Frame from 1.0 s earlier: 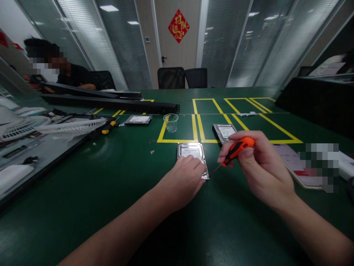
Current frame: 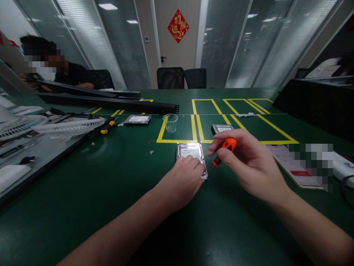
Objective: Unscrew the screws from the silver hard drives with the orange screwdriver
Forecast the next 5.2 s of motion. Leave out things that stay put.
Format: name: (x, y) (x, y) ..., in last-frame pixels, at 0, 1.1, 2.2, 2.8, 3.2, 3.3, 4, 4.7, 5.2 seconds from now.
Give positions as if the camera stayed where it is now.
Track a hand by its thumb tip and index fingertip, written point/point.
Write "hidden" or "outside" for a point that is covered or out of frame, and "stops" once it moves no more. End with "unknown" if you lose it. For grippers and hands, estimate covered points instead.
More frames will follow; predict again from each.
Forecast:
orange and black screwdriver: (224, 150) (223, 150) (224, 150) (224, 152) (227, 151) (227, 152) (225, 155) (229, 154) (228, 156)
right hand: (217, 150)/(214, 138) (233, 137)/(217, 138) (235, 138)/(218, 141) (235, 138)/(222, 144) (239, 136)/(226, 142) (241, 134)/(222, 143) (233, 142)/(227, 146) (230, 143)/(234, 146) (236, 142)/(230, 145)

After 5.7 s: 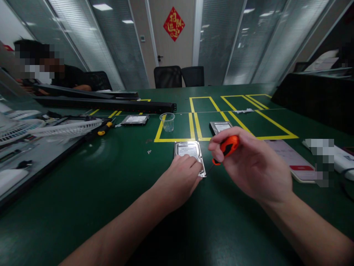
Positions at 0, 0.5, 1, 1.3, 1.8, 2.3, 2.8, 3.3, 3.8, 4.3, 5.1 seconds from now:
orange and black screwdriver: (226, 148) (224, 147) (224, 149) (223, 151) (222, 151) (223, 151) (224, 149) (223, 148) (247, 132) (263, 131) hidden
silver hard drive: (189, 157) (189, 157) (189, 157) (189, 157) (189, 157) (189, 157) (189, 157) (189, 157) (190, 157) (192, 147) (191, 124)
left hand: (201, 177)/(200, 174) (201, 178)/(201, 174) (201, 178)/(201, 174) (201, 178)/(201, 174) (200, 177)/(201, 174) (201, 177)/(201, 173) (201, 178)/(201, 174) (201, 177)/(201, 174) (192, 176)/(195, 175) (192, 162)/(196, 159) (193, 132)/(195, 131)
right hand: (239, 131)/(220, 140) (234, 135)/(222, 136) (232, 137)/(225, 138) (229, 140)/(225, 142) (230, 140)/(225, 143) (233, 138)/(221, 144) (233, 138)/(222, 143) (227, 142)/(228, 144) (258, 120)/(258, 124) (243, 124)/(250, 126) (219, 140)/(235, 131)

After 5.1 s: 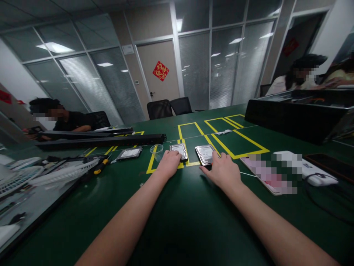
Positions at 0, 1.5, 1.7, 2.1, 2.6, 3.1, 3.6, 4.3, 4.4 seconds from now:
orange and black screwdriver: hidden hidden (214, 226) (195, 167) (202, 177) stops
silver hard drive: (206, 154) hidden (189, 208) stops
left hand: (180, 160)/(182, 158) (143, 184)/(144, 186) (143, 183)/(143, 185) (166, 177)/(168, 178) (169, 184)/(172, 183) (170, 188)/(175, 188) stops

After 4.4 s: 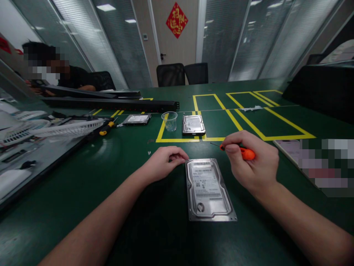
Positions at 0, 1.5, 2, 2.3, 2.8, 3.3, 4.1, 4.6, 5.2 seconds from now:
orange and black screwdriver: (241, 151) (240, 152) (243, 153) (242, 147) (229, 135) (213, 143) (203, 136) (184, 131) (184, 132)
right hand: (225, 143)/(225, 150) (222, 144)/(224, 151) (224, 145)/(224, 151) (241, 132)/(230, 145) (217, 139)/(224, 130) (205, 146)/(209, 139) (193, 142)/(196, 130) (176, 121)/(174, 127) (179, 122)/(174, 124)

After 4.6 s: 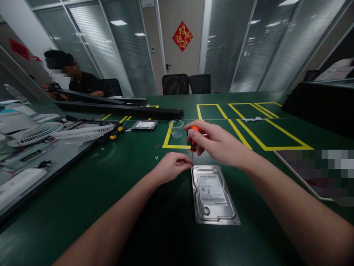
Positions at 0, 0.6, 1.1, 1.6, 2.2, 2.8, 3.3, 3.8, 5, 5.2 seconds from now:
right hand: (188, 131)/(185, 135) (190, 132)/(185, 133) (189, 137)/(193, 135) (192, 133)/(188, 134) (191, 127)/(187, 134) (191, 131)/(187, 133) (185, 136)/(192, 134) (191, 131)/(190, 134) (192, 133)/(190, 134) (189, 138)/(198, 133)

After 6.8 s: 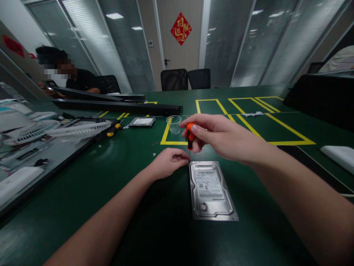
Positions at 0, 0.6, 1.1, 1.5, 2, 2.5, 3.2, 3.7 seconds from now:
orange and black screwdriver: (190, 137) (190, 137) (193, 138) (195, 138) (193, 137) (193, 137) (191, 136) (196, 128)
right hand: (187, 129)/(182, 132) (186, 128)/(181, 129) (182, 133)/(185, 134) (183, 134)/(194, 129) (183, 135)/(192, 132) (186, 134)/(189, 133) (180, 139)/(194, 134) (184, 125)/(196, 126)

